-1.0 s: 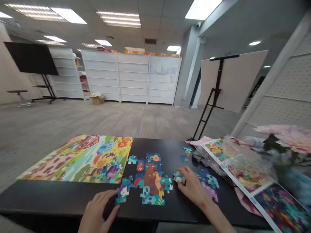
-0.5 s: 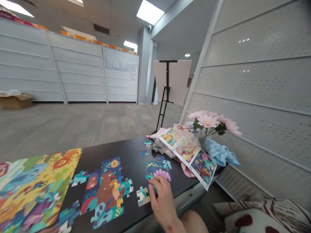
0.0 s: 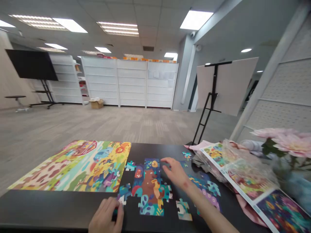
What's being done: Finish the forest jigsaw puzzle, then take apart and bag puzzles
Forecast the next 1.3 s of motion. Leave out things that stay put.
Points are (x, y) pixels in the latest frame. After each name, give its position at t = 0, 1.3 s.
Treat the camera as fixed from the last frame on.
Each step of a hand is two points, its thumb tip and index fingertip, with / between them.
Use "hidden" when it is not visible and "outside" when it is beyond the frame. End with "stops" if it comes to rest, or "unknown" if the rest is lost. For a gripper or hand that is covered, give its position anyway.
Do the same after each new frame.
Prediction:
right hand: (163, 166)/(159, 162) (180, 198)/(173, 195)

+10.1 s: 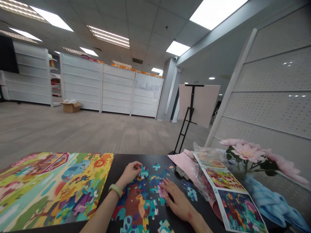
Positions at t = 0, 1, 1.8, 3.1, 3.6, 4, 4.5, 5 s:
pink hedgehog puzzle section: (158, 187) (157, 185) (154, 180) (156, 182) (156, 182) (162, 182) (168, 186) (168, 186)
turquoise puzzle piece: (144, 173) (143, 170) (140, 165) (140, 165) (140, 164) (140, 164) (133, 158) (133, 156)
dark blue puzzle piece: (166, 173) (166, 173) (166, 173) (166, 173) (166, 173) (166, 173) (171, 174) (168, 163)
left hand: (143, 166)/(142, 167) (141, 166)/(140, 165) (135, 159)/(136, 160) (135, 159)/(136, 159) unknown
right hand: (165, 196)/(160, 185) (163, 193)/(157, 183) (160, 189)/(156, 180) (161, 197)/(155, 182) (161, 196)/(155, 182) (166, 197)/(161, 185) (176, 176)/(169, 171) (170, 164)/(167, 160)

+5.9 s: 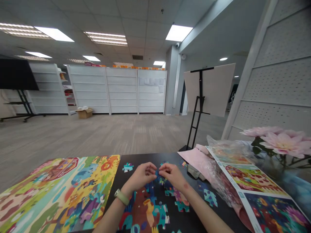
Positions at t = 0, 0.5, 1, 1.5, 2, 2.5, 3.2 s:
dark blue puzzle piece: (157, 173) (132, 174) (132, 177) (132, 177) (126, 170) (122, 170) (121, 171)
blue and orange puzzle piece: (185, 164) (185, 164) (185, 164) (185, 164) (184, 164) (178, 169) (173, 168)
left hand: (157, 176)/(157, 170) (131, 173)/(131, 170) (131, 177)/(132, 173) (129, 178)/(132, 173) (127, 168)/(126, 166) (124, 164)/(122, 164) (121, 190)/(120, 184)
right hand: (159, 172)/(159, 172) (164, 167)/(161, 169) (165, 170)/(162, 170) (165, 170)/(161, 171) (187, 165)/(181, 162) (180, 171)/(176, 169) (181, 160)/(178, 159)

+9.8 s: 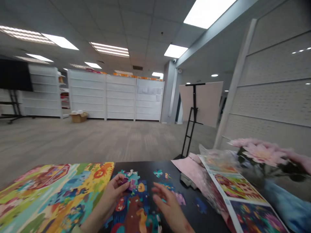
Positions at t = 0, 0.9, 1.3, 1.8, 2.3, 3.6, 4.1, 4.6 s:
teal rabbit-ears puzzle piece: (132, 175) (168, 218) (162, 223) stops
purple puzzle piece: (129, 184) (128, 176) (127, 179) (126, 182) (129, 184) (95, 201) hidden hidden
green and yellow puzzle piece: hidden hidden hidden hidden hidden hidden (72, 213) (104, 196)
left hand: (131, 182)/(126, 182) (133, 177)/(131, 174) (133, 178)/(131, 175) (131, 179)/(131, 176) (133, 183)/(134, 179) (103, 204)/(106, 193) (67, 227)/(76, 200) (109, 200)/(107, 183)
right hand: (155, 193)/(153, 184) (169, 204)/(166, 202) (165, 212)/(162, 212) (179, 232)/(171, 229) outside unknown

